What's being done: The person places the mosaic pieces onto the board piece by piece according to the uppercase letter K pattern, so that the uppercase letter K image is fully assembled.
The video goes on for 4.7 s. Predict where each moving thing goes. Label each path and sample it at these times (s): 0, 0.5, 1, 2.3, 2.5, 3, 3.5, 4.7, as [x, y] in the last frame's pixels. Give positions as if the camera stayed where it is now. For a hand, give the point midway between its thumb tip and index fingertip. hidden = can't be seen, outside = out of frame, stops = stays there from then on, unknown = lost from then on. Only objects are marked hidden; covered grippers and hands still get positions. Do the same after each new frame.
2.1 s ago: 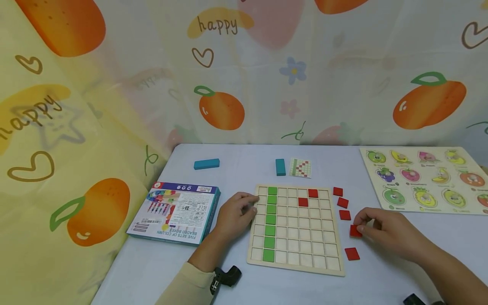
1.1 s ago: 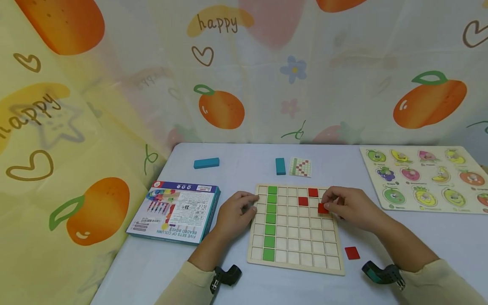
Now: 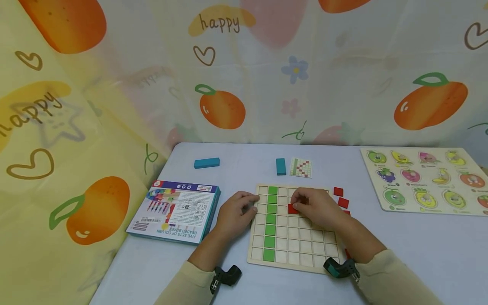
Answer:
red square mosaic tile: [348, 253] [348, 253] [348, 253] [348, 253] [352, 253] [354, 255] [358, 254] [324, 228]
right hand: [287, 204] [288, 209] [291, 209] [342, 243] [344, 250] [347, 254] [352, 248] [318, 223]

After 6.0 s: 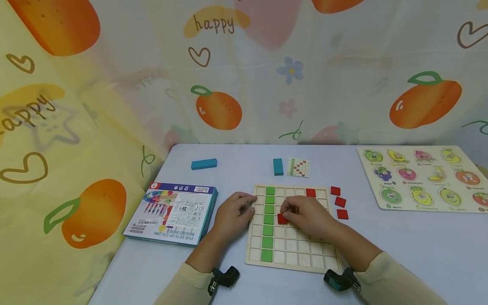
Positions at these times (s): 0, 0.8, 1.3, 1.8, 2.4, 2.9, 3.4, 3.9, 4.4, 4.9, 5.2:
red square mosaic tile: [342, 214] [342, 214] [342, 214] [342, 214] [342, 214] [342, 214] [342, 216] [342, 218] [336, 215] [323, 216] [312, 220]
right hand: [277, 214] [274, 220] [278, 218] [299, 216] [327, 211] [335, 213] [336, 215] [338, 214] [332, 210] [318, 211] [307, 215]

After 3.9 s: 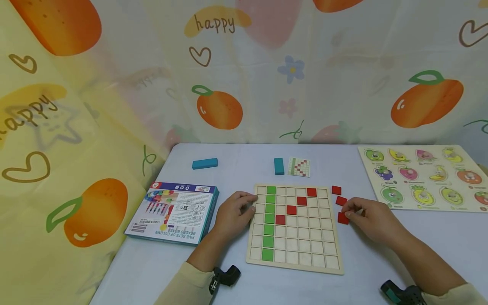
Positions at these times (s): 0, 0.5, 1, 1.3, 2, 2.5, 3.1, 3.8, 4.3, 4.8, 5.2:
red square mosaic tile: [343, 218] [337, 214] [324, 216] [313, 219] [294, 228] [292, 231] stops
right hand: [339, 214] [333, 209] [319, 211] [308, 214] [291, 222] [287, 226] [284, 230] [298, 219] [317, 206] [332, 200] [335, 202]

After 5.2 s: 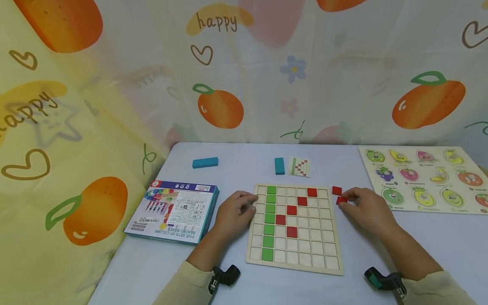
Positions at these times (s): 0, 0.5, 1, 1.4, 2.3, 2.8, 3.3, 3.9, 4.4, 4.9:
red square mosaic tile: [342, 201] [341, 203] [340, 204] [337, 208] [317, 228] [308, 240] [305, 246] stops
right hand: [336, 202] [337, 202] [338, 201] [334, 204] [314, 225] [305, 235] [301, 241] [298, 244] [308, 226] [324, 201]

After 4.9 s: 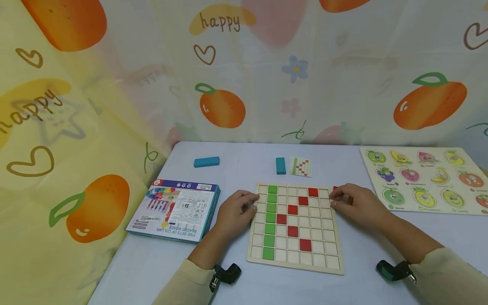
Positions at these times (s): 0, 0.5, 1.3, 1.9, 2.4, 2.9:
red square mosaic tile: [336, 189] [338, 191] [340, 192] [336, 210] [325, 246] hidden
right hand: [325, 201] [332, 190] [337, 189] [333, 207] [321, 242] unknown

